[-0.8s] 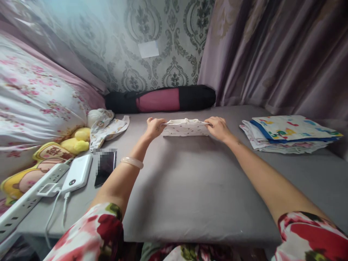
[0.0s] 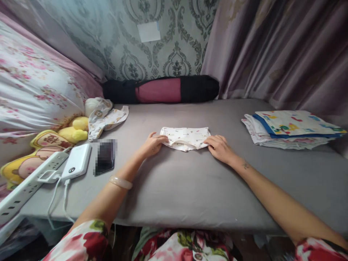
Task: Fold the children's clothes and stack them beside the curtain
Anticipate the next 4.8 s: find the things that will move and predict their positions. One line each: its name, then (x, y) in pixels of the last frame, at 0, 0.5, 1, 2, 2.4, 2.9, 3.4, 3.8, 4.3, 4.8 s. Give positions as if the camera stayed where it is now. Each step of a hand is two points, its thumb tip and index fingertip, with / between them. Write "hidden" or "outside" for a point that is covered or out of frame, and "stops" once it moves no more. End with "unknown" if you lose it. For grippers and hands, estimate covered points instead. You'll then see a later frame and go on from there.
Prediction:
left hand: (158, 145)/(169, 143) (181, 139)/(181, 134) (183, 146)/(182, 135) (183, 138)/(180, 130) (177, 134)/(175, 129) (174, 135)/(172, 130) (168, 132)/(167, 128) (157, 121)/(160, 125) (148, 125)/(150, 125) (149, 125)/(151, 126)
right hand: (211, 146)/(204, 145) (189, 134)/(188, 131) (186, 137)/(187, 130) (188, 136)/(188, 130) (191, 136)/(192, 128) (193, 136)/(194, 129) (202, 135)/(204, 128) (188, 135)/(190, 129) (185, 133)/(187, 128) (175, 134)/(180, 129)

